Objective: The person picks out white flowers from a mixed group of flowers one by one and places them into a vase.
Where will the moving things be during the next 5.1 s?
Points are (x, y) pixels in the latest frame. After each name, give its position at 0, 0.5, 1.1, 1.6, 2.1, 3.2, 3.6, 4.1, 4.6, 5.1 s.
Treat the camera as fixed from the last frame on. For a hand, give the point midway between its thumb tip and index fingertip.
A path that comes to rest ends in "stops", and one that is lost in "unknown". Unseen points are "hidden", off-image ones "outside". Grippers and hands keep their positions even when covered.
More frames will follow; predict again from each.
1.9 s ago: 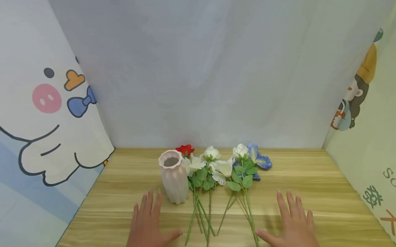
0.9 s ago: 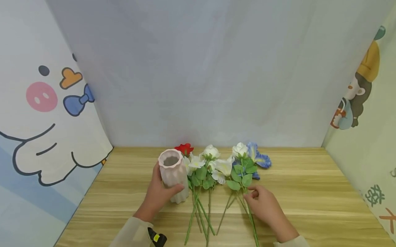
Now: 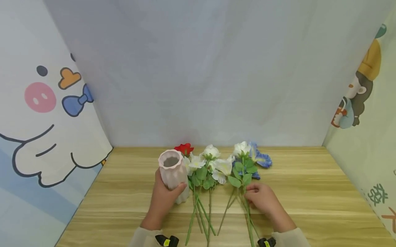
white rose with leafy stem: (243, 173) (245, 165) (244, 143) (240, 128) (244, 118) (227, 110) (222, 120) (215, 127) (206, 125) (196, 127)
right hand: (241, 188) (242, 182) (234, 164) (226, 151) (222, 135) (207, 128) (202, 134) (196, 139) (190, 142) (183, 147)

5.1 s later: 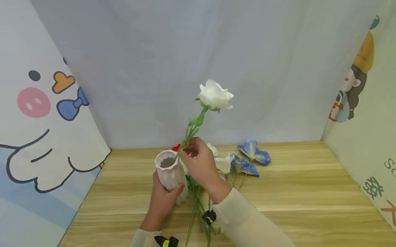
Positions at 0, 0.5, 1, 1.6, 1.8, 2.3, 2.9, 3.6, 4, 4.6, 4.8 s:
white rose with leafy stem: (194, 126) (183, 139) (180, 145) stops
right hand: (181, 147) (177, 153) (182, 154) (196, 161) (203, 164) (212, 173) (223, 174) (230, 176) (231, 179) (230, 184) (229, 186)

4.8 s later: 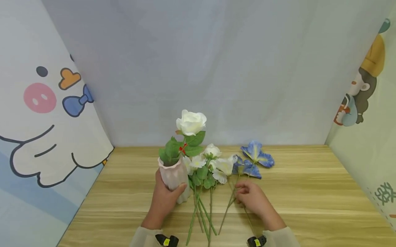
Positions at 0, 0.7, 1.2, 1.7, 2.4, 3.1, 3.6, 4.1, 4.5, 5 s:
white iris with thin stem: (225, 169) (224, 169) (231, 165) (237, 163) (241, 162) (243, 157) (249, 157) (254, 146) (254, 143) (252, 135)
right hand: (231, 187) (226, 185) (227, 181) (227, 179) (229, 175) (230, 173) (234, 169) (232, 161) (230, 157) (222, 148)

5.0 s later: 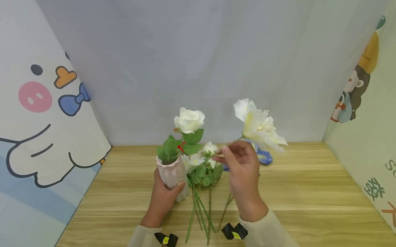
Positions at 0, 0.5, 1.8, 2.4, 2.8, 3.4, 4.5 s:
white iris with thin stem: (251, 132) (246, 127) (221, 139) (215, 138) (208, 134) (178, 150) (164, 157)
right hand: (220, 146) (215, 140) (195, 148) (189, 148) (186, 146) (180, 152) (205, 158)

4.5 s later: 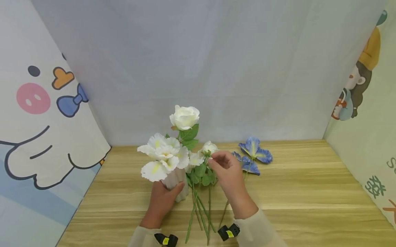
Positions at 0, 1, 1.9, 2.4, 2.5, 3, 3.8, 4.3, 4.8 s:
white rose with leafy stem: (200, 172) (200, 172) (198, 173) (199, 171) (200, 170) (203, 169) (205, 162) (208, 158) (215, 151)
right hand: (205, 158) (198, 182) (196, 185) (198, 183) (199, 183) (200, 182) (199, 181) (201, 178) (205, 173)

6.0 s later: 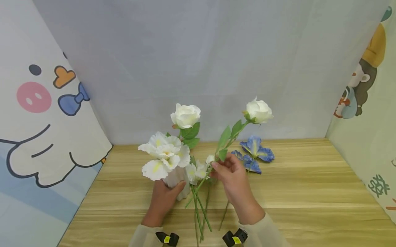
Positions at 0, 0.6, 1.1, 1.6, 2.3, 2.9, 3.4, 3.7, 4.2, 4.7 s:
white rose with leafy stem: (229, 140) (235, 129) (242, 120) (245, 115) (244, 111) (234, 113) (224, 118) (217, 121) (212, 122) (199, 125)
right hand: (211, 159) (213, 146) (217, 136) (218, 129) (217, 125) (208, 128) (200, 133) (195, 136) (191, 139) (183, 142)

